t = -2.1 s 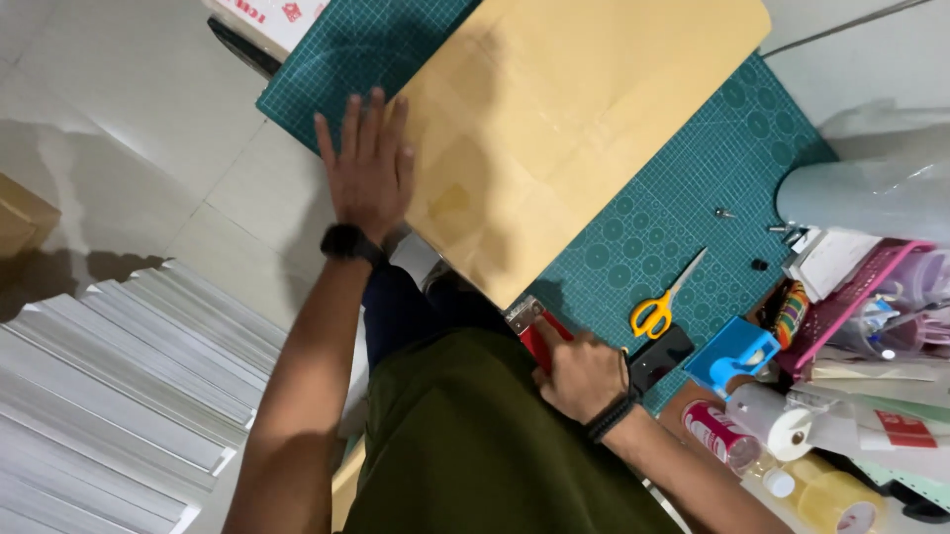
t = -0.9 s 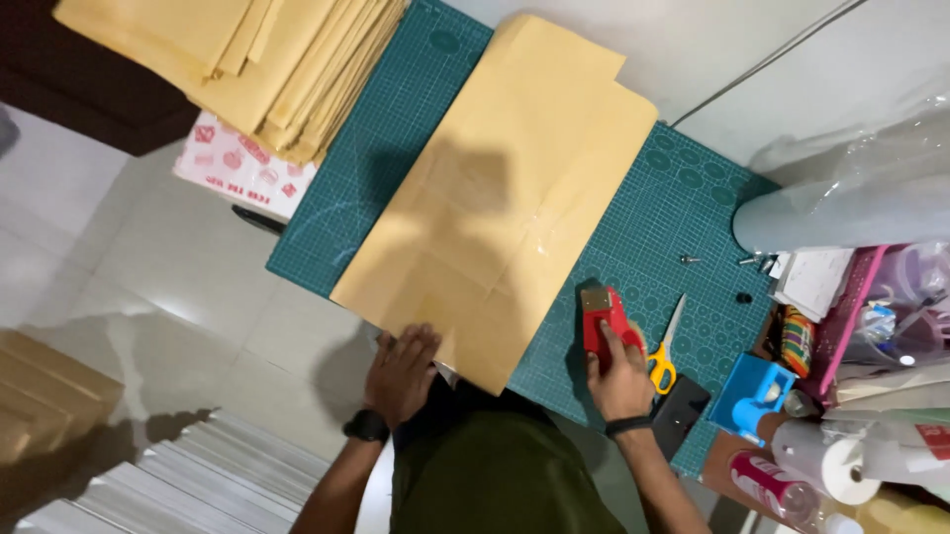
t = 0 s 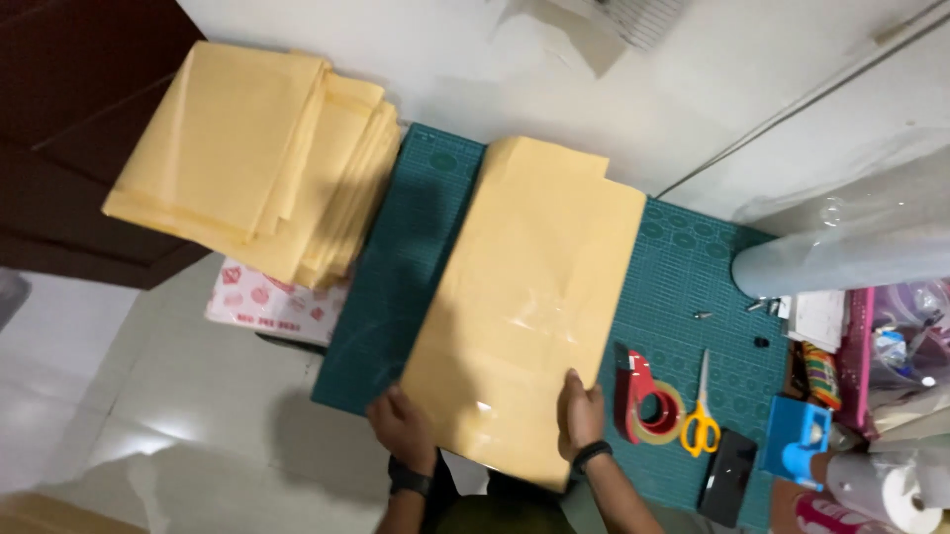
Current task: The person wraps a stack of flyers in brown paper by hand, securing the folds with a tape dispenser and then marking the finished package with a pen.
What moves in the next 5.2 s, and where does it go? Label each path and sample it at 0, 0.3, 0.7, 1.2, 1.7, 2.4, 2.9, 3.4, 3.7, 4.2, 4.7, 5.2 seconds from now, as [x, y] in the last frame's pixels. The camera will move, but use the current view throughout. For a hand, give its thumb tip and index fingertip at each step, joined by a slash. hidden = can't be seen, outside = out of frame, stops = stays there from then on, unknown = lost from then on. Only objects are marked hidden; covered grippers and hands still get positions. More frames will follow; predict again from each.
brown paper-wrapped package: [527, 309] [511, 305] [482, 307] [480, 303] [496, 304] [507, 340] [515, 336] [520, 351] [523, 354] [526, 352] [530, 352] [521, 342]
red tape dispenser: [647, 402] [647, 402] [647, 402] [698, 375] [683, 341] [683, 341] [724, 376] [722, 396] [728, 404] stops
black smartphone: [729, 478] [729, 478] [729, 478] [729, 478] [729, 478] [729, 478] [729, 478] [729, 478] [729, 478] [729, 478] [743, 490] [820, 366]
left hand: [392, 391]/[397, 393] [367, 353]/[374, 354] [330, 277]/[322, 263] [371, 397]/[354, 387] [360, 425]/[358, 414] [343, 325]/[345, 327] [520, 342]/[534, 319] [558, 384]/[579, 359] [552, 386]/[570, 358] [575, 437]/[597, 412] [578, 441]/[607, 421] [565, 438]/[592, 419]
right hand: [573, 369]/[566, 366] [541, 383]/[533, 384] [546, 411]/[552, 400] [660, 394]/[687, 383] [503, 192]/[507, 187] [589, 274]/[599, 289] [696, 390]/[711, 390] [669, 416]/[699, 408] [689, 427]/[708, 430] [711, 461]/[735, 459] [720, 505]/[771, 512] [800, 378]/[851, 388]

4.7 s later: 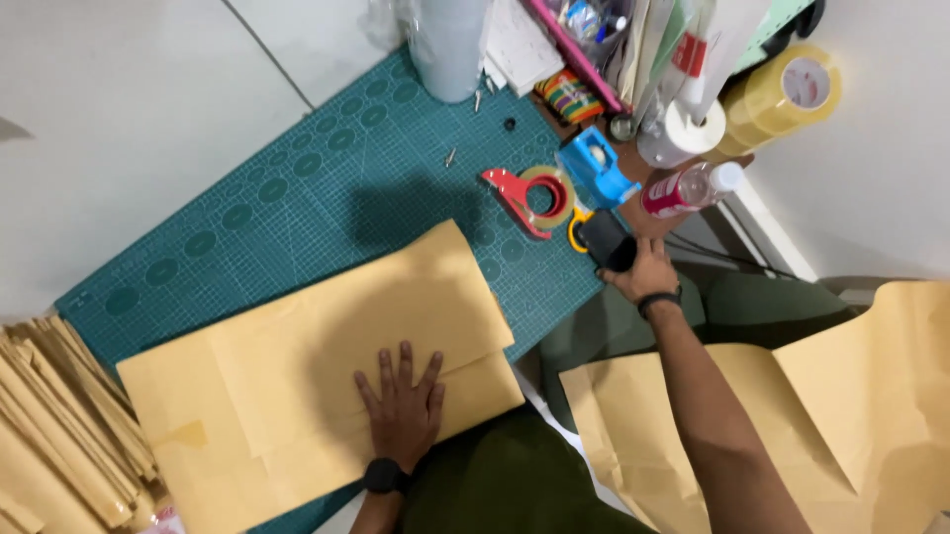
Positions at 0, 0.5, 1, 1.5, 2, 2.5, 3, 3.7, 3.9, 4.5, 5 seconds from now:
brown paper-wrapped package: [324, 386] [322, 375] [325, 369] [323, 380] [327, 386] [314, 384] [305, 376] [319, 367] [321, 366] [332, 361] [337, 361]
black smartphone: [609, 242] [550, 105] [515, 46] [529, 79] stops
left hand: [441, 384]/[439, 351] [439, 385]/[440, 352] [443, 384]/[439, 348] [451, 387]/[450, 353] [469, 395]/[473, 367] [463, 399]/[469, 369] [450, 373]/[450, 347] [466, 369]/[453, 367] [472, 377]/[450, 376] [486, 390]/[454, 374] [469, 375]/[460, 372]
right hand: [600, 276]/[635, 237] [537, 141]/[579, 100] [511, 65]/[529, 53] [502, 365]/[507, 312] [492, 301]/[500, 299] [470, 288]/[472, 310] [452, 291]/[450, 317] [455, 315]/[458, 306] [490, 385]/[493, 362] [468, 381]/[481, 371] [486, 381]/[493, 377]

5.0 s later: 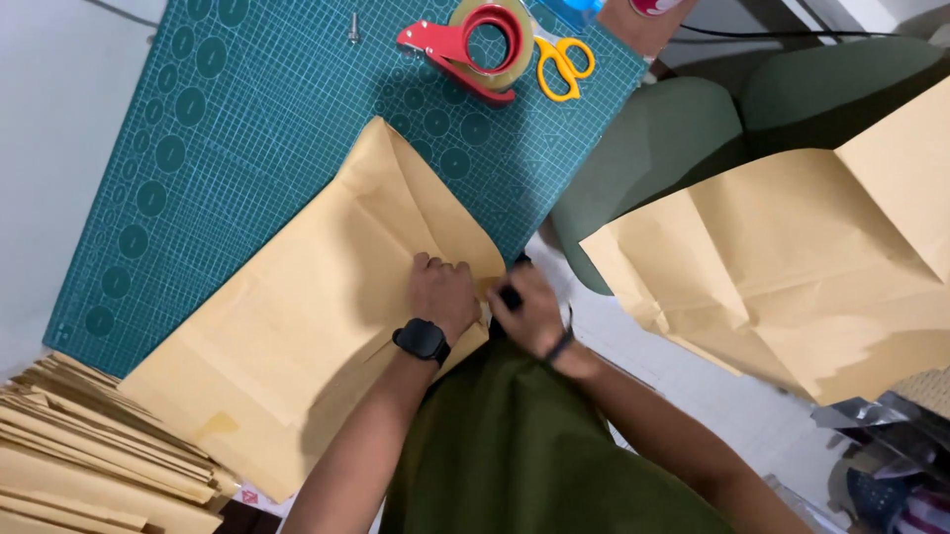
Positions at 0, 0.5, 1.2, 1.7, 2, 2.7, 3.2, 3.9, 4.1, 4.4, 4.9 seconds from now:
brown paper-wrapped package: [319, 323] [319, 319] [315, 320] [313, 319] [305, 330] [315, 337] [312, 338] [312, 339] [312, 342] stops
left hand: [468, 290]/[458, 290] [468, 284]/[458, 283] [470, 286]/[450, 300] [469, 286]/[450, 300] [466, 283]/[452, 290] [477, 274]/[466, 286] [459, 255]/[451, 258] [456, 256]/[444, 239] [455, 250]/[440, 235] [457, 254]/[435, 226] [447, 253]/[420, 237]
right hand: [487, 292]/[493, 286] [485, 306]/[470, 294] [486, 293]/[483, 287] [479, 204]/[475, 199] [384, 193]/[342, 128] [407, 222]/[370, 192] [404, 220]/[392, 220] [415, 217]/[379, 196] [433, 231]/[393, 204] [392, 196]/[387, 196] [416, 188]/[402, 175]

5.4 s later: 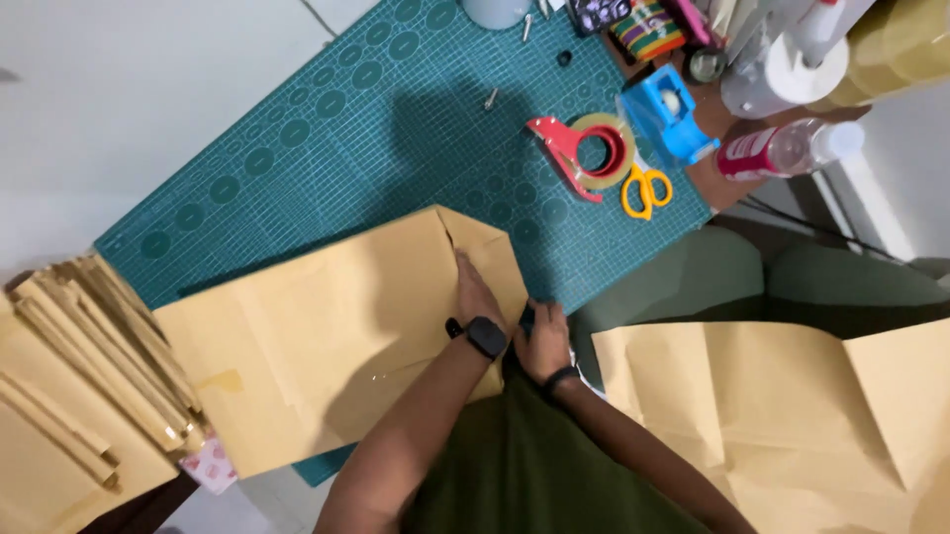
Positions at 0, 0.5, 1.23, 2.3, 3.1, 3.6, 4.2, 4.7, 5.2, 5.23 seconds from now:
brown paper-wrapped package: [341, 344] [338, 333] [333, 334] [333, 343] [332, 339] [314, 330] [329, 334] [327, 334] [326, 327] [327, 325]
red tape dispenser: [585, 153] [585, 153] [585, 153] [585, 153] [484, 148] [492, 174] [502, 213] [541, 326] [524, 346] [525, 347]
left hand: [492, 309]/[477, 280] [490, 310]/[485, 277] [492, 324]/[492, 281] [480, 298]/[469, 291] [483, 287]/[478, 288] [473, 279]/[475, 277] [482, 288]/[476, 300] [478, 285]/[467, 282] stops
right hand: [517, 326]/[530, 298] [499, 305]/[504, 302] [490, 323]/[484, 316] [529, 258]/[532, 249] [492, 163]/[468, 113] [488, 159]/[457, 170] [506, 204]/[477, 184] [550, 321]/[528, 287] [532, 341]/[510, 312] [532, 343]/[511, 313]

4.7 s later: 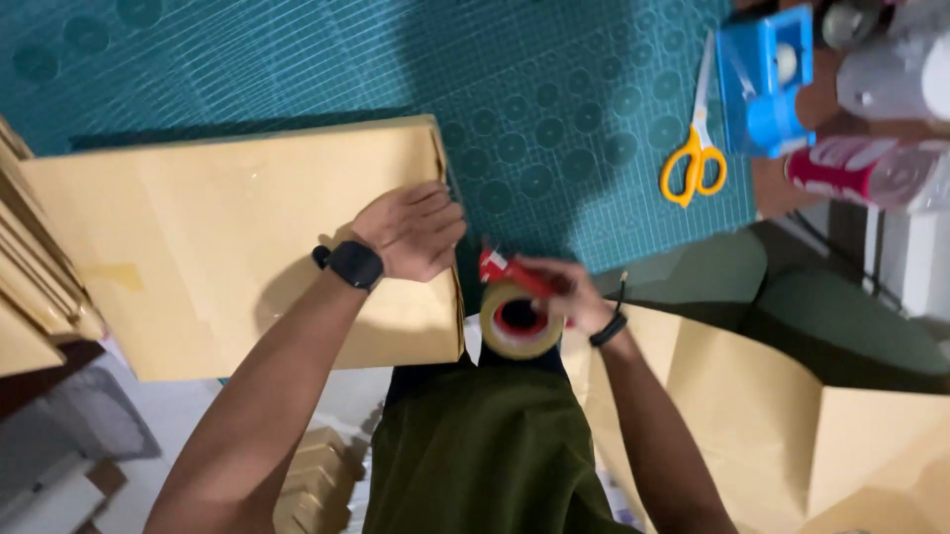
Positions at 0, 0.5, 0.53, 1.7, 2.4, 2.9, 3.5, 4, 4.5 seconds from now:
brown paper-wrapped package: [260, 249] [261, 240] [262, 237] [273, 241] [279, 250] [279, 250] [292, 249] [315, 252] [288, 248]
red tape dispenser: [520, 301] [495, 320] [495, 320] [458, 414] [532, 452] [595, 250] [529, 281] [471, 405] [437, 428]
left hand: [459, 242]/[447, 234] [460, 250]/[451, 236] [459, 250]/[445, 237] [444, 415]/[429, 376] [523, 425]/[524, 416] [452, 78]/[445, 94] [353, 106]/[337, 114] [494, 357]/[472, 350] [460, 389]/[430, 353]
right hand: [533, 300]/[518, 252] [505, 318]/[489, 276] [505, 319]/[489, 278] [467, 405]/[442, 373] [524, 476]/[552, 438] [592, 272]/[597, 215] [531, 288]/[520, 244] [472, 415]/[470, 374] [449, 405]/[435, 397]

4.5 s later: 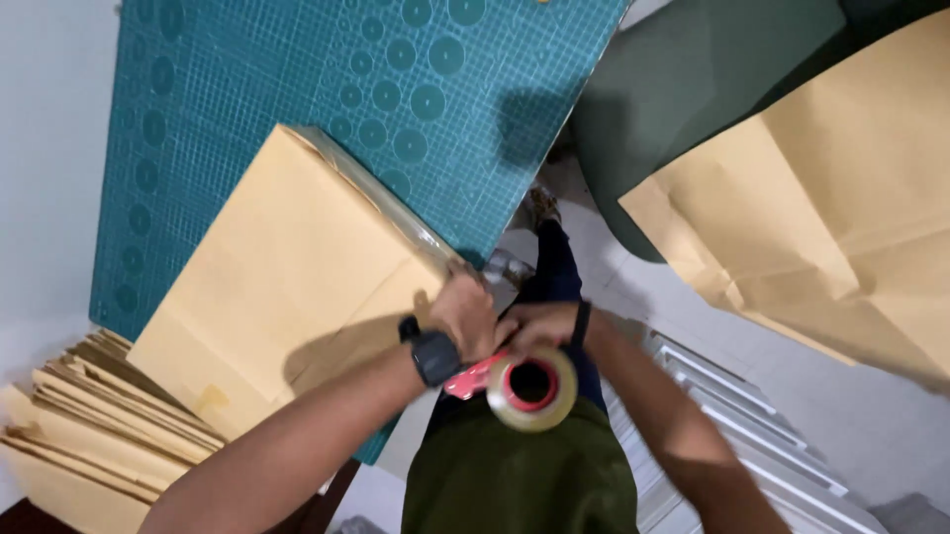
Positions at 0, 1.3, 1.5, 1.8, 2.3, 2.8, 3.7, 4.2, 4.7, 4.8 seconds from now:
brown paper-wrapped package: [289, 297] [274, 284] [269, 281] [245, 266] [270, 297] [289, 308] [298, 313] [299, 320] [281, 330] [269, 336]
red tape dispenser: [520, 383] [370, 91] [383, 132] [447, 211] [544, 349] [549, 357] [344, 94] [402, 154] [500, 247] [479, 245]
left hand: [511, 330]/[470, 317] [229, 136]/[223, 124] [259, 163]/[236, 168] [279, 120]/[282, 101] [461, 299]/[452, 284] [489, 341]/[468, 318] [471, 328]/[477, 315] [472, 332]/[478, 322] [429, 346]/[437, 337] [399, 339]/[398, 340]
right hand: [518, 354]/[505, 356] [371, 67]/[337, 60] [386, 111]/[354, 100] [452, 198]/[416, 179] [555, 348]/[519, 318] [548, 333]/[503, 326] [365, 100]/[349, 43] [420, 152]/[415, 108] [518, 255]/[502, 197] [513, 271]/[489, 213]

